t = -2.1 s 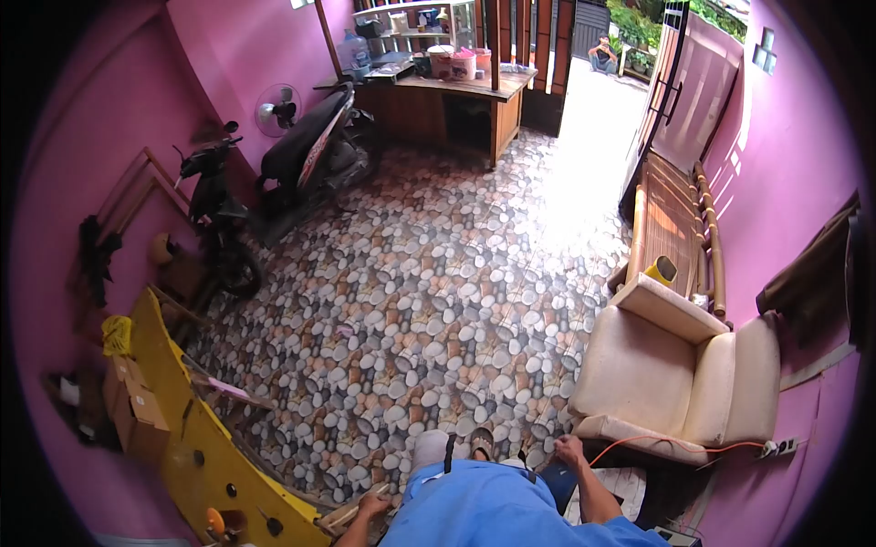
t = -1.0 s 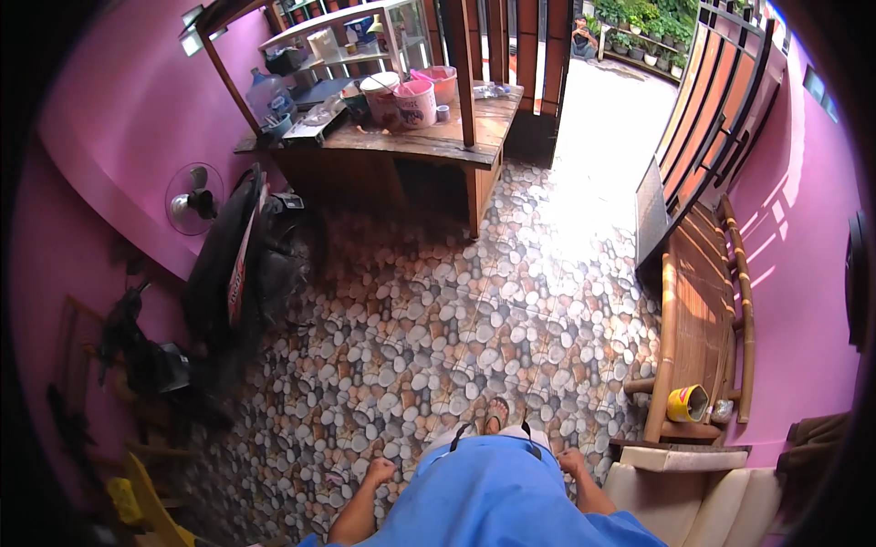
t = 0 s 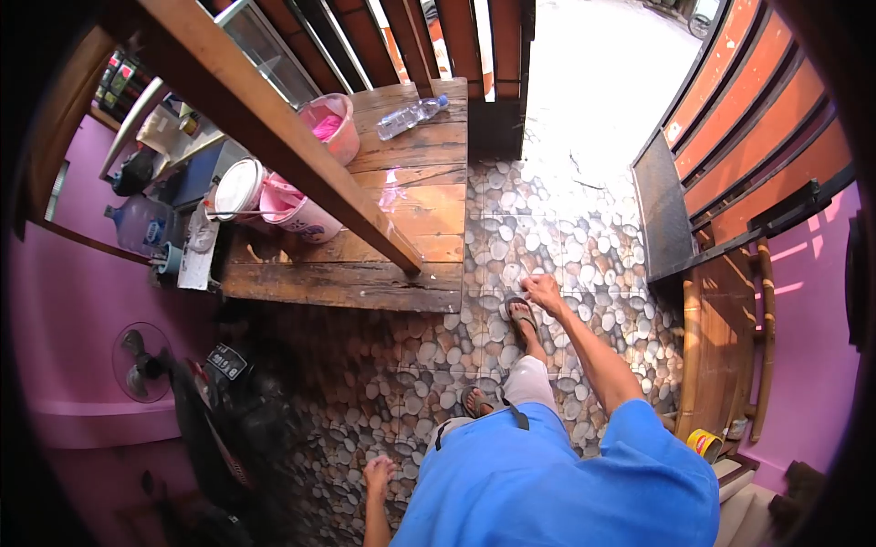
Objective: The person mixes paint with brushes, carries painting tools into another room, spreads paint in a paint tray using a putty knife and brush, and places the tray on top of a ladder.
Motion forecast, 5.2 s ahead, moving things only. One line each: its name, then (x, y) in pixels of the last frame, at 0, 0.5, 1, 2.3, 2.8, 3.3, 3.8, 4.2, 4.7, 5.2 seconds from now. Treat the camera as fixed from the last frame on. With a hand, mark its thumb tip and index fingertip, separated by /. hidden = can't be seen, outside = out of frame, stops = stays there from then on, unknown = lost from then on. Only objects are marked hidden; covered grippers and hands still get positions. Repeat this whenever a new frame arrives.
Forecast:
clear plastic bottle with blue cap: (411, 118) (411, 118) (405, 116) (388, 424) (271, 410) (211, 344) (196, 287) (205, 262) (217, 258) (216, 260)
left hand: (384, 459)/(385, 456) (466, 457)/(469, 458) (509, 452)/(511, 454) (412, 433)/(367, 411) (288, 410)/(259, 400) (215, 346)/(195, 334) (198, 291)/(185, 277) (207, 265)/(195, 253) (219, 260)/(206, 247) (216, 265)/(201, 250)
right hand: (521, 284)/(524, 287) (453, 92)/(458, 102) (436, 96)/(439, 104) (389, 432)/(386, 410) (257, 421)/(252, 404) (222, 341)/(227, 328) (228, 297)/(236, 291) (257, 255)/(262, 251) (268, 186)/(277, 180) (261, 193)/(268, 188)

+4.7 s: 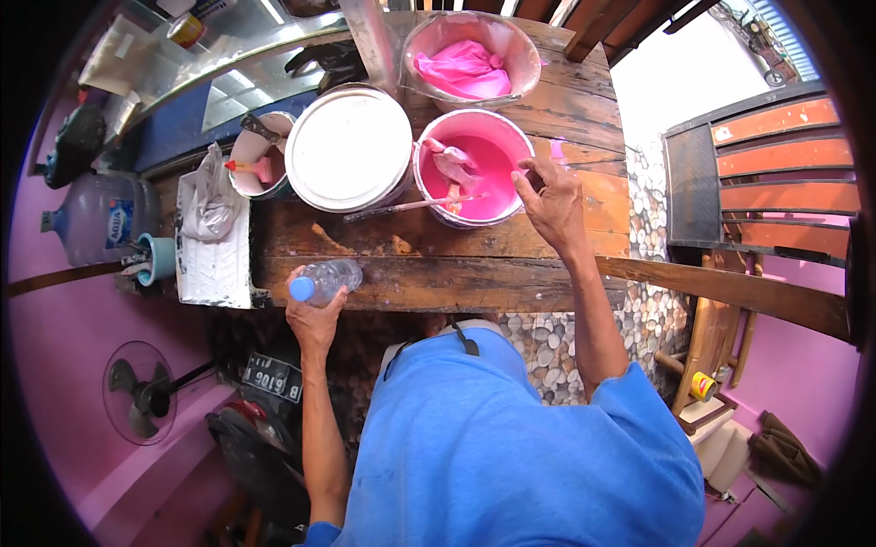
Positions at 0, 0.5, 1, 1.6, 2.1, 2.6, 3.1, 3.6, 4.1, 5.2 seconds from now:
wide paintbrush with red-tipped handle: (453, 160) (453, 160) (453, 160) (449, 160) (502, 141) (523, 157) (533, 163) (533, 163) (540, 168) (549, 174)
pink paint-covered brush: hidden hidden hidden hidden (448, 164) (448, 164) (448, 164) (448, 164) hidden (477, 167)
left hand: (343, 288)/(305, 267) (336, 297)/(284, 272) (289, 311)/(276, 292) (304, 339)/(291, 320) (314, 346)/(302, 328) (319, 337)/(308, 320) (383, 315)/(381, 298) (474, 271)/(463, 263) (468, 166)/(464, 161) (446, 159)/(441, 157)
right hand: (517, 177)/(524, 165) (478, 177)/(482, 168) (484, 199)/(491, 193) (453, 162)/(453, 144) (527, 127)/(522, 125) (572, 143)/(565, 141) (591, 150)/(587, 149) (575, 169)/(587, 160) (572, 184)/(583, 167) (586, 193)/(595, 188)

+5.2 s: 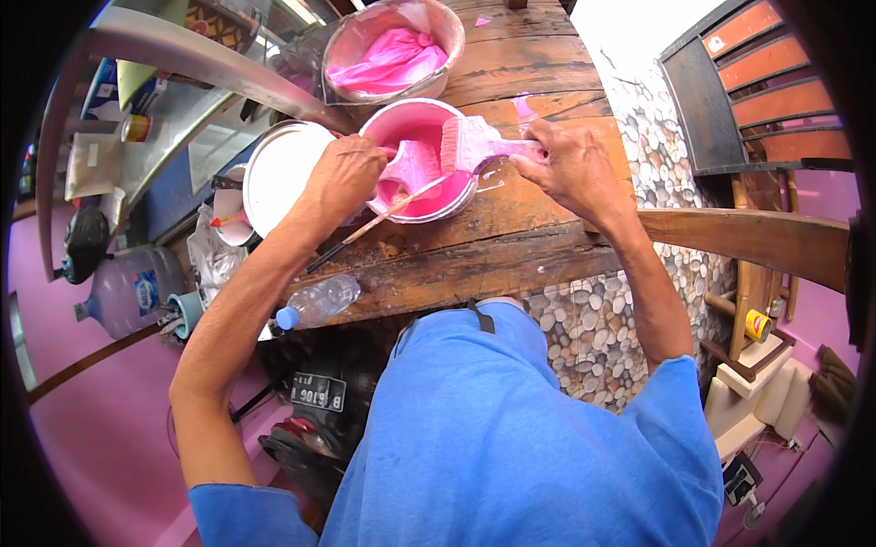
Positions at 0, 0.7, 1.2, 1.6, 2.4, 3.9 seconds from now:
wide paintbrush with red-tipped handle: (480, 146) (483, 144) (482, 145) (478, 145) (494, 163) (445, 145)
pink paint-covered brush: (408, 163) (404, 144) (371, 136) stops
left hand: (370, 168)/(367, 167) (373, 146)/(359, 140) (341, 128)/(324, 131) (344, 128)/(326, 132) (349, 132)/(339, 127) (333, 131)/(323, 130)
right hand: (519, 157)/(536, 146) (525, 159)/(538, 146) (529, 159)/(540, 145) (526, 158)/(525, 135) (537, 182)/(538, 162) (484, 154)/(507, 172)

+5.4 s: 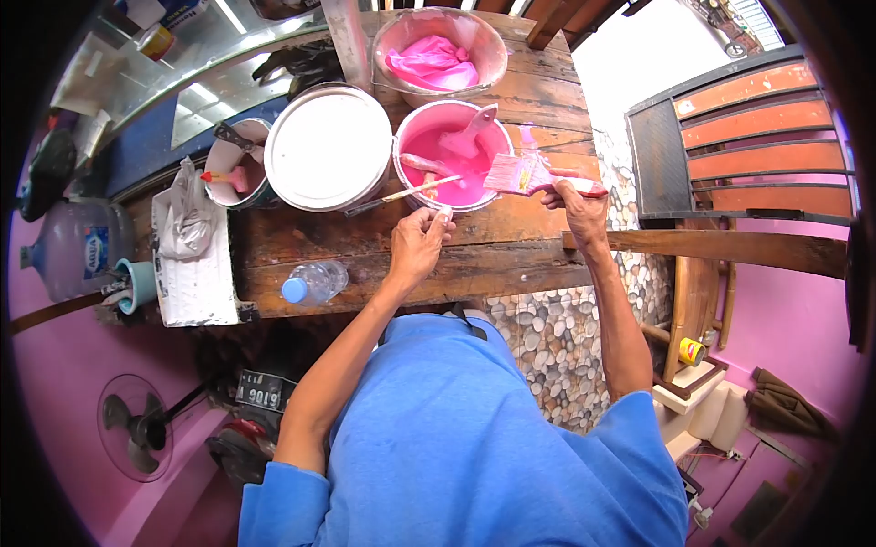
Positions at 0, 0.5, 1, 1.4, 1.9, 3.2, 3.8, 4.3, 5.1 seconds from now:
wide paintbrush with red-tipped handle: (535, 176) (541, 181) (580, 196) (574, 188) (502, 192) (540, 207) (517, 186) (564, 200) (540, 173)
left hand: (449, 214)/(449, 224) (443, 209)/(445, 218) (442, 208)/(444, 220) (444, 208)/(447, 219) (445, 204)/(449, 211) (443, 203)/(447, 210) (444, 203)/(446, 212) (445, 205)/(446, 210) (350, 291)/(298, 290)
right hand: (557, 178)/(551, 169) (568, 184)/(561, 177) (593, 195)/(591, 188) (573, 197)/(574, 194) (519, 205)/(517, 191) (564, 220)/(559, 213) (566, 185)/(547, 199) (603, 204)/(585, 209) (572, 182)/(562, 175)

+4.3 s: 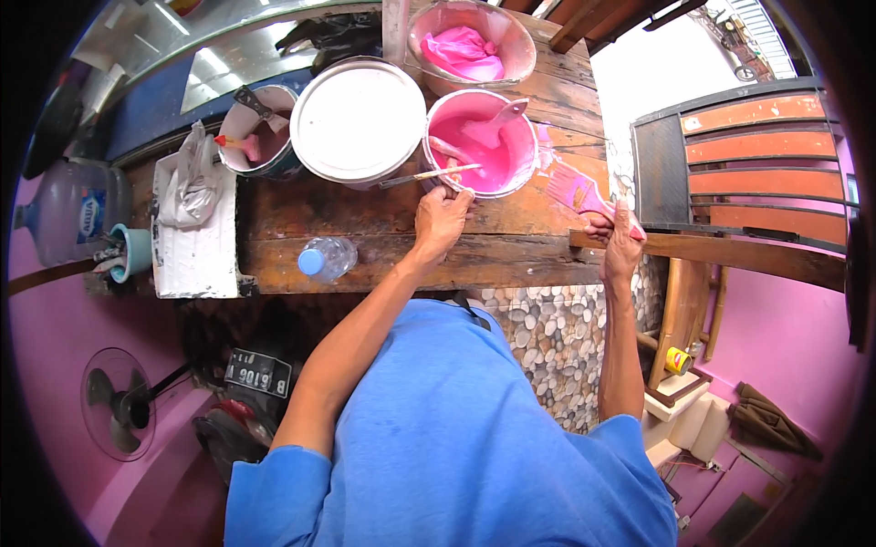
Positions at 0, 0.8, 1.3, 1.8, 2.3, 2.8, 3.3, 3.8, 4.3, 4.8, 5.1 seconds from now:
clear plastic bottle with blue cap: (327, 258) (327, 258) (314, 277) (268, 362) (210, 411) (163, 421) (160, 435) (167, 436) (168, 436) (175, 440) (175, 442)
wide paintbrush with red-tipped handle: (586, 197) (568, 168) (447, 243) (241, 289) (175, 393) (143, 423) (151, 440) (158, 443) (157, 445) (162, 449) (161, 451)
left hand: (470, 190)/(470, 196) (366, 268)/(308, 265) (338, 273)/(306, 266) (290, 379)/(263, 344) (223, 419)/(202, 396) (171, 417)/(154, 405) (161, 424)/(156, 419) (168, 428)/(163, 423) (172, 429)/(162, 423) (176, 435)/(169, 429) (177, 436)/(169, 430)
right hand: (622, 204)/(605, 207) (598, 180)/(588, 173) (516, 271)/(486, 266) (278, 328)/(268, 301) (213, 393)/(206, 385) (129, 278)/(133, 274) (96, 258)/(93, 244) (94, 263)/(94, 251) (79, 238)/(82, 228) (130, 240)/(128, 231) (127, 240)/(125, 232)

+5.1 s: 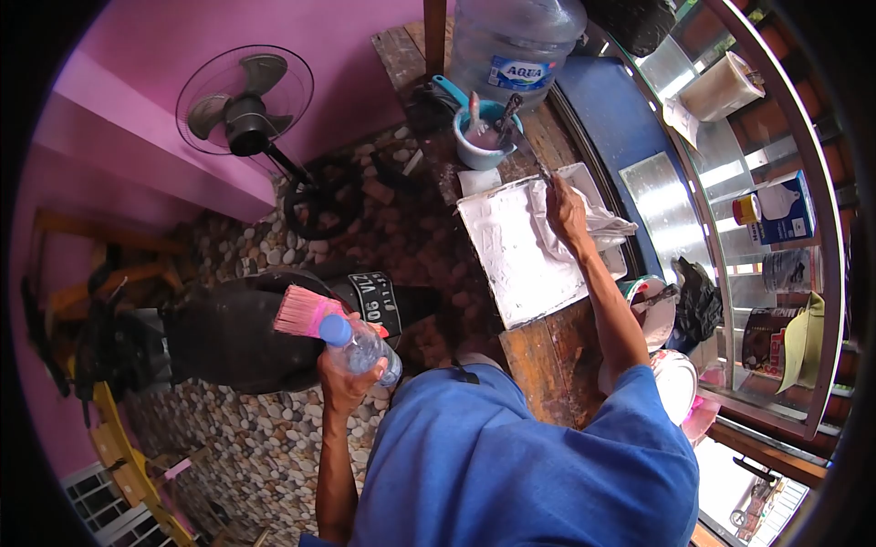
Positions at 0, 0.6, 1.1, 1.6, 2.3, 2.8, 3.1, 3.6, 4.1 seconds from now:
clear plastic bottle with blue cap: (360, 349) (367, 361) (379, 363) (369, 397) outside outside outside outside outside
wide paintbrush with red-tipped handle: (315, 313) (321, 328) (333, 331) (319, 372) outside outside outside outside outside
metal putty knife: (532, 155) (552, 176) (549, 182) (555, 186) (317, 469) (292, 511) outside outside outside
left hand: (387, 364)/(364, 327) (394, 376)/(371, 338) (408, 375)/(377, 337) (401, 408)/(367, 373) outside outside outside outside outside
right hand: (554, 187)/(557, 177) (557, 202)/(561, 190) (571, 226)/(568, 199) (571, 215)/(569, 223) (360, 488)/(357, 485) (307, 516)/(307, 511) outside outside outside

